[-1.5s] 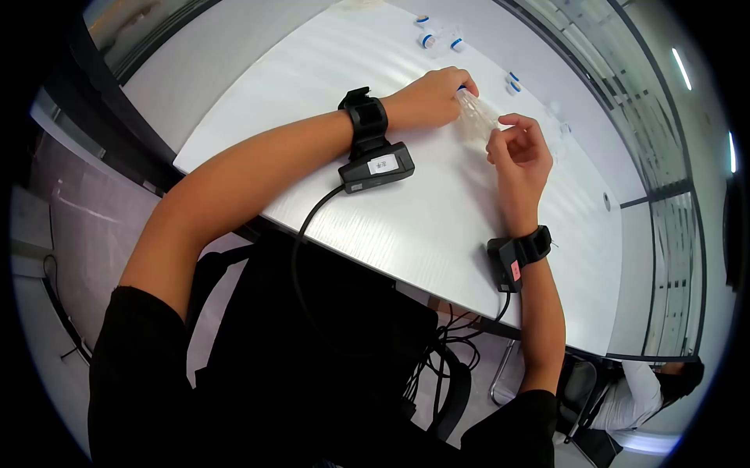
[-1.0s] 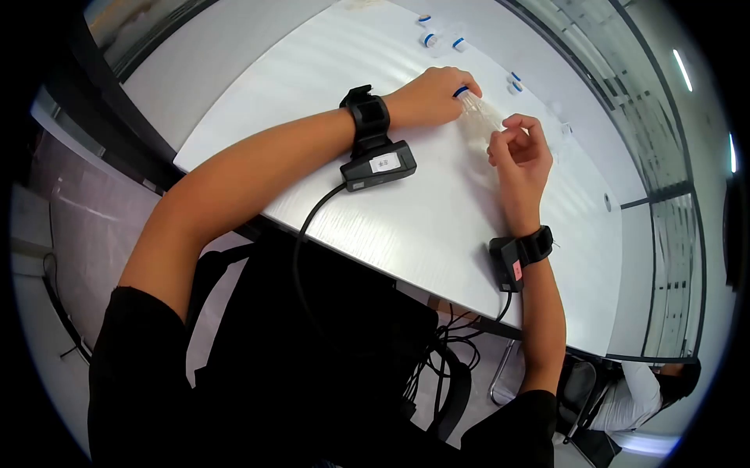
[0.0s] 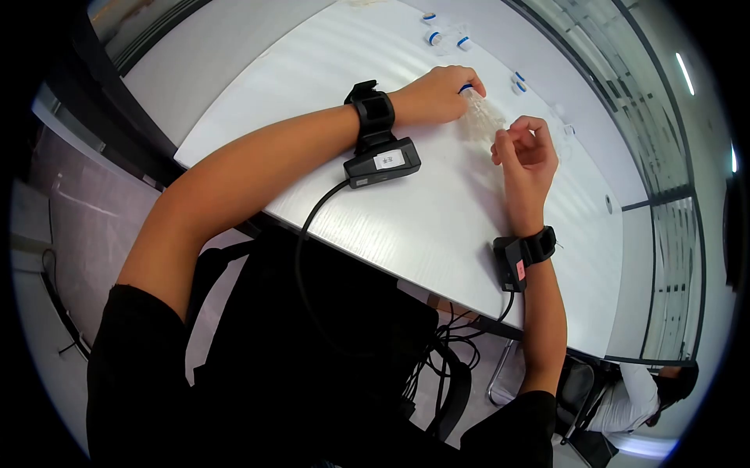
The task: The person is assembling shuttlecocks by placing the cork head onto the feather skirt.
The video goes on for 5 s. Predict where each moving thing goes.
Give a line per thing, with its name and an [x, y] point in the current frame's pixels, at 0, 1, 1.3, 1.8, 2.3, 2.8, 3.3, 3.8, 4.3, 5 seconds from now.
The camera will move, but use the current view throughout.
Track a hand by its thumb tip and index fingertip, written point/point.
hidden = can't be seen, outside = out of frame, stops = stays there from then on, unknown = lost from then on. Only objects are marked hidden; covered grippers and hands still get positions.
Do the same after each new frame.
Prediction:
white feather shuttlecock with blue band: [480, 111] [481, 114] [480, 115] [506, 103] [513, 106] [507, 110] [505, 116] [507, 114] [507, 116] [504, 119]
left hand: [459, 101]/[479, 94] [461, 103]/[480, 96] [460, 102]/[478, 97] [480, 107]/[491, 93] [493, 111]/[499, 95] [494, 112]/[497, 99] [486, 113]/[499, 103] stops
right hand: [499, 132]/[511, 131] [496, 132]/[506, 131] [496, 132]/[505, 128] [537, 126]/[541, 121] [546, 129]/[548, 122] [544, 131]/[547, 124] [533, 129]/[538, 121] [533, 126]/[541, 119] [530, 126]/[541, 123] [525, 124]/[535, 119]

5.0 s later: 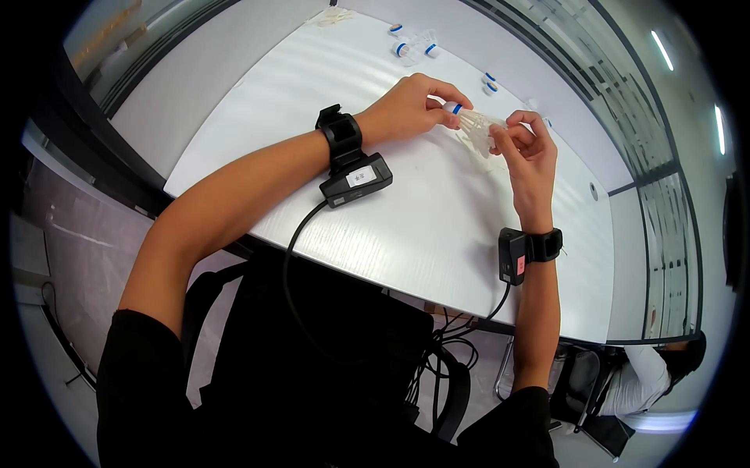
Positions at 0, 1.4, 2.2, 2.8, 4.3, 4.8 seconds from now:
white feather shuttlecock with blue band: [473, 125] [460, 90] [461, 96] [461, 97] [460, 104] [466, 111]
single white feather: hidden hidden [502, 127] [503, 112] [473, 129] hidden
left hand: [454, 122]/[468, 110] [439, 93]/[444, 83] [444, 96]/[449, 85] [445, 97]/[448, 86] [437, 97]/[451, 86] [443, 101]/[458, 93]
right hand: [495, 128]/[505, 121] [498, 133]/[500, 134] [501, 128]/[514, 108] [504, 124]/[493, 123] [485, 141]/[480, 151] [489, 142]/[485, 150]

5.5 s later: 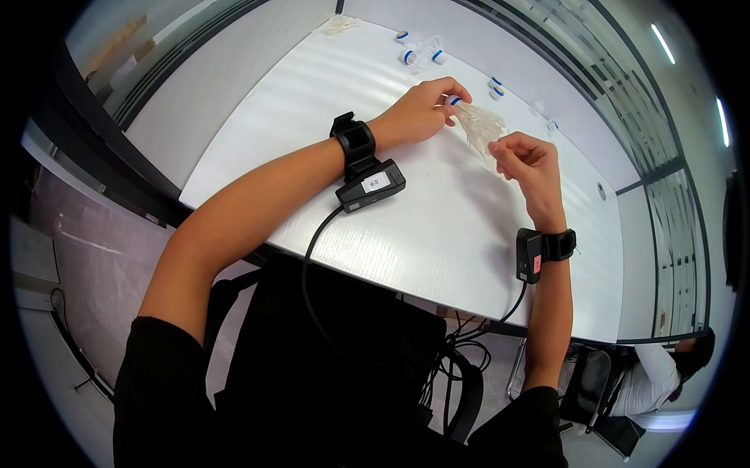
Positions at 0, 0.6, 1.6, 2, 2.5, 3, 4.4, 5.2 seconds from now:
white feather shuttlecock with blue band: [475, 121] [475, 124] [474, 124] [475, 125] [474, 122] [475, 122] [493, 121] [491, 122]
right hand: [492, 146]/[490, 154] [485, 153]/[484, 161] [489, 145]/[487, 154] [490, 147]/[489, 154] [489, 148]/[488, 155] [491, 147]/[489, 156] [515, 136]/[509, 137] [513, 138]/[503, 140]

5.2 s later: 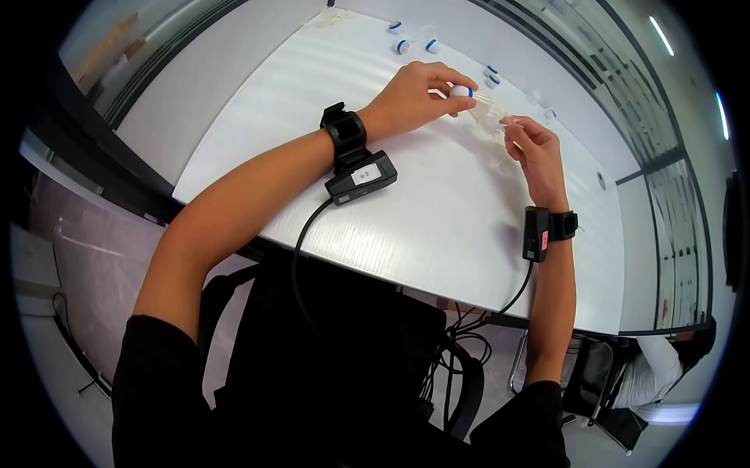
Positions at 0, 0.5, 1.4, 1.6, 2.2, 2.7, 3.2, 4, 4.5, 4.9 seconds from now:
left hand: [472, 105]/[475, 91] [471, 106]/[474, 92] [472, 111]/[477, 96] [474, 113]/[479, 98] [463, 104]/[471, 89] [461, 110]/[475, 95] [462, 111]/[476, 97] [457, 111]/[474, 98] [452, 116]/[467, 105] [450, 101]/[458, 89]
right hand: [509, 124]/[499, 126] [508, 124]/[500, 124] [499, 122]/[491, 129] [498, 120]/[493, 131] [501, 122]/[494, 124] [494, 124]/[498, 136] [491, 124]/[497, 138] [490, 125]/[499, 139] [487, 126]/[499, 146] [508, 119]/[506, 120]

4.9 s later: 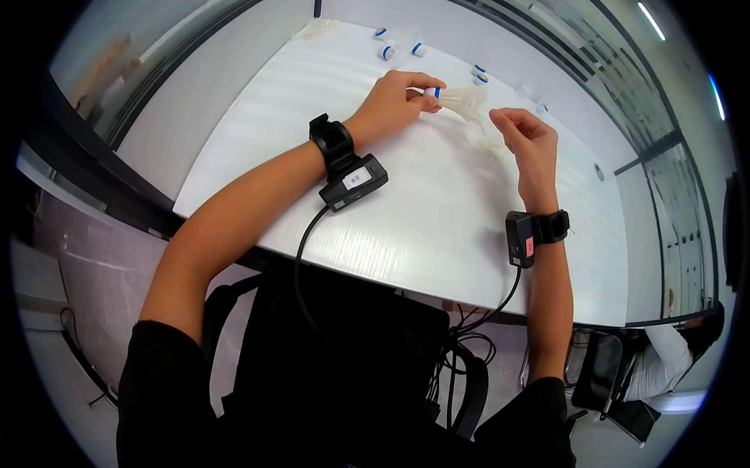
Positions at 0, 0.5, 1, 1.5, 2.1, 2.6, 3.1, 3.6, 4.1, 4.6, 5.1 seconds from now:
white feather shuttlecock with blue band: [459, 99] [475, 90] [446, 103] [459, 114] [455, 129] [454, 98] [545, 124] [585, 160] [559, 150] [574, 153] [576, 156]
left hand: [435, 102]/[443, 90] [450, 95]/[466, 97] [441, 119]/[457, 110] [461, 140]/[471, 101] [464, 159]/[473, 129] [464, 116]/[465, 93] [436, 110]/[442, 92] [421, 105]/[430, 89] [420, 111]/[427, 95] stops
right hand: [494, 116]/[492, 117] [474, 126]/[475, 98] [452, 130]/[449, 114] [456, 141]/[456, 113] [456, 153]/[447, 133] [460, 128]/[463, 108] [550, 117]/[553, 120] [578, 147]/[588, 153] [551, 146]/[558, 153] [570, 142]/[569, 153] [562, 148]/[577, 155]

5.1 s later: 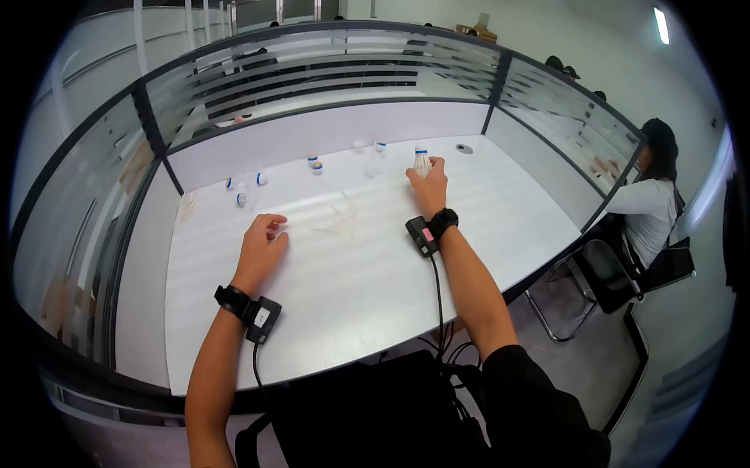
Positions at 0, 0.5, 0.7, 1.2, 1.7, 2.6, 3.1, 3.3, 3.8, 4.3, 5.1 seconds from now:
white feather shuttlecock with blue band: [422, 164] [406, 163] [398, 163] [378, 168] [385, 166] [357, 165] [337, 165] [329, 164] [308, 164] [293, 163] [292, 170]
left hand: [283, 236]/[283, 222] [285, 232]/[284, 222] [288, 229]/[285, 220] [292, 225]/[285, 214] [293, 227]/[284, 219] [274, 217]/[275, 218] unknown
right hand: [406, 169]/[424, 161] [395, 168]/[417, 158] [385, 172]/[407, 162] [374, 180]/[396, 159] [388, 173]/[399, 168] [362, 172]/[373, 165] unknown

